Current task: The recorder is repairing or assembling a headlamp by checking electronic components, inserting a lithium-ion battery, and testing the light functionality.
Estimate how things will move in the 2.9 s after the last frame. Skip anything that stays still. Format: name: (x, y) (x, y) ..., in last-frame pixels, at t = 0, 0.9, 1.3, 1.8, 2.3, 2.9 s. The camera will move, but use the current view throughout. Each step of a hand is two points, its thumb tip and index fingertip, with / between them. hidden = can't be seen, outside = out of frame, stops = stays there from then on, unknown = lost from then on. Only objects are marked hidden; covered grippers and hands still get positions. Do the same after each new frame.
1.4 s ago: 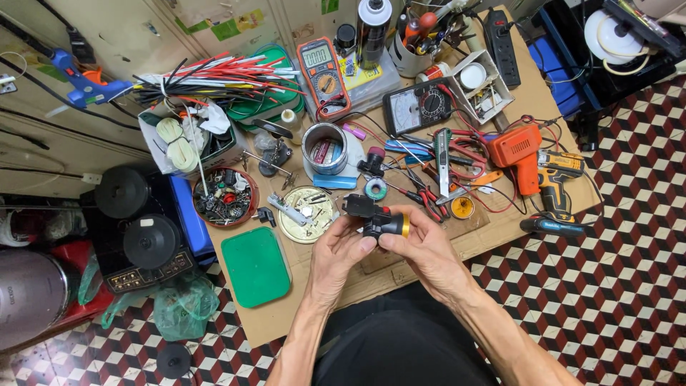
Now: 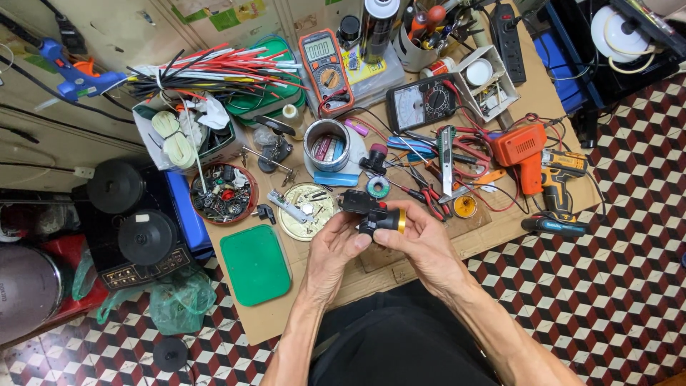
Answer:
left hand: (367, 240)/(365, 208) (352, 232)/(365, 206) (349, 225)/(361, 204) (355, 229)/(362, 204) (360, 232)/(363, 203) (369, 220)/(364, 202)
right hand: (381, 237)/(381, 209) (376, 236)/(379, 204) (370, 237)/(378, 203) (374, 239)/(378, 203) (377, 239)/(380, 206) (391, 223)/(377, 214)

